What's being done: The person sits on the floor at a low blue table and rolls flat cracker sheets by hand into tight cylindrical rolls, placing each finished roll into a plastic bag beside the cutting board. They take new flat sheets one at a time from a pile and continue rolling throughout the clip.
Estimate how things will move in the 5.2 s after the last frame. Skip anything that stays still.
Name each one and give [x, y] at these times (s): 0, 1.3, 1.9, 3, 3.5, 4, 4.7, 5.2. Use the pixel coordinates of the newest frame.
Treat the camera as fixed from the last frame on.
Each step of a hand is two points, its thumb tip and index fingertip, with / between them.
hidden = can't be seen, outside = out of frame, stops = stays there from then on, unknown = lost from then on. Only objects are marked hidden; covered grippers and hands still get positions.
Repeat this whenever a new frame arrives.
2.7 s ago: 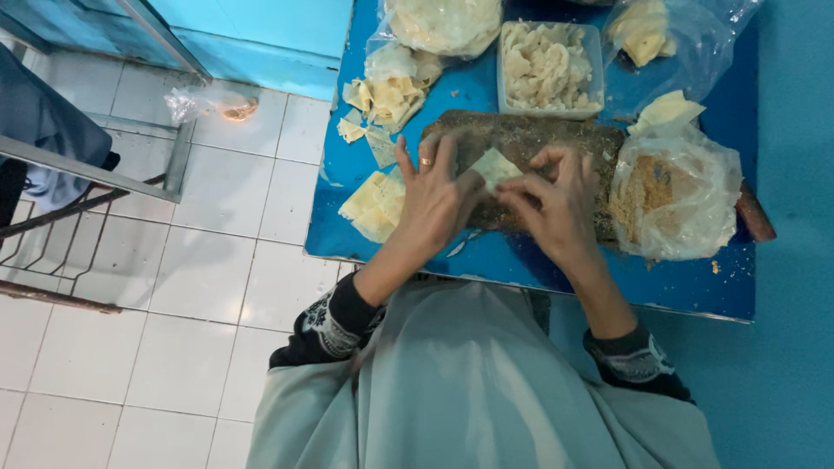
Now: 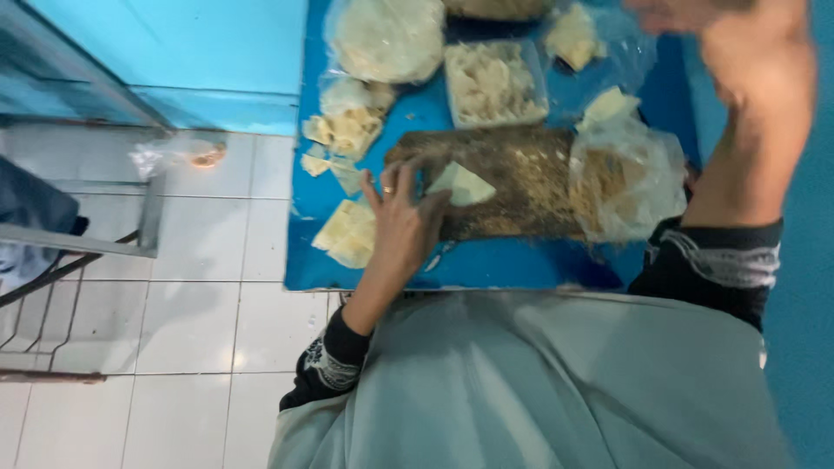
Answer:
left hand: [441, 209]/[445, 197] [440, 196]/[433, 183] [447, 191]/[451, 180] [457, 192]/[457, 178] [460, 201]/[453, 193] [453, 180]/[452, 166] [453, 177]/[450, 165] [449, 174]/[450, 147]
right hand: [660, 50]/[658, 19] [474, 190]/[480, 178] [492, 196]/[502, 186] [499, 181]/[499, 171] [484, 195]/[480, 181] [472, 183]/[485, 174] [471, 180]/[476, 163] [472, 166]/[476, 156]

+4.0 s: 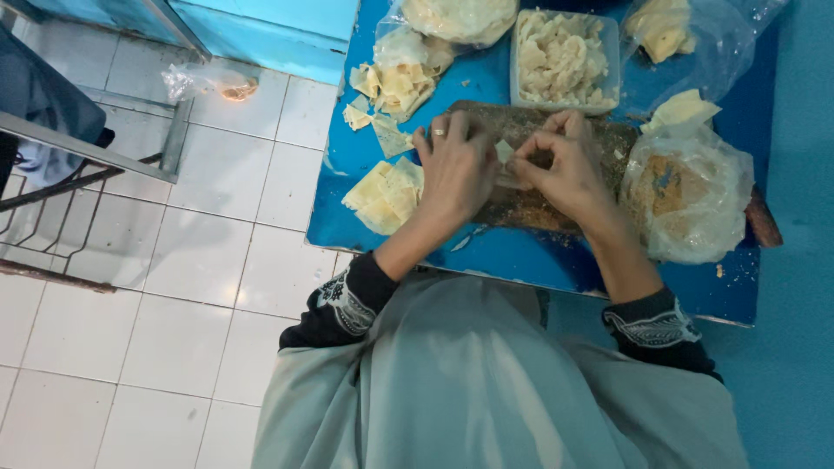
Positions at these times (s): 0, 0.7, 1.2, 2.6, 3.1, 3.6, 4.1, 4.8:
left hand: [492, 159]/[494, 144] [492, 156]/[491, 143] [489, 153]/[497, 123] [479, 170]/[494, 137] [464, 174]/[456, 164] [477, 175]/[474, 162] [485, 171]/[481, 160] [493, 171]/[503, 147]
right hand: [510, 166]/[525, 158] [510, 163]/[518, 145] [514, 148]/[521, 138] outside [654, 181]/[656, 163] [643, 200]/[653, 175] [578, 165]/[591, 137] [531, 182]/[544, 178]

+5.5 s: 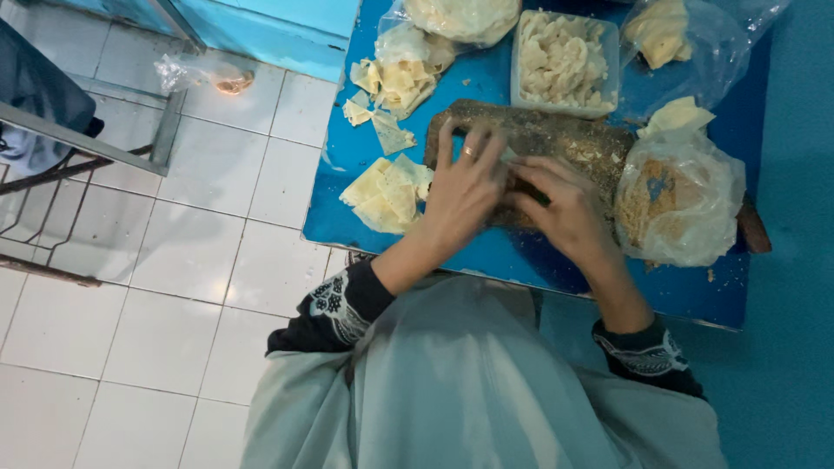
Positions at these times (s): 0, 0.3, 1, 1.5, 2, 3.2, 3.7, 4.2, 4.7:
thin pale triangular cracker sheet: [509, 158] [507, 154] [502, 164] [503, 159] [494, 149] [494, 177] [505, 202] stops
left hand: [494, 180]/[489, 167] [496, 165]/[490, 149] [488, 174]/[487, 158] [491, 174]/[490, 159] [437, 159]/[449, 119] [413, 193]/[408, 169] [489, 217]/[485, 207] [490, 219]/[486, 212] [488, 217]/[493, 203]
right hand: [515, 198]/[515, 168] [513, 162]/[521, 156] [510, 177]/[520, 169] [510, 169]/[515, 161] [500, 130]/[512, 122] [505, 186]/[512, 178] [516, 217]/[521, 199] [506, 214]/[516, 204] [508, 207]/[516, 202]

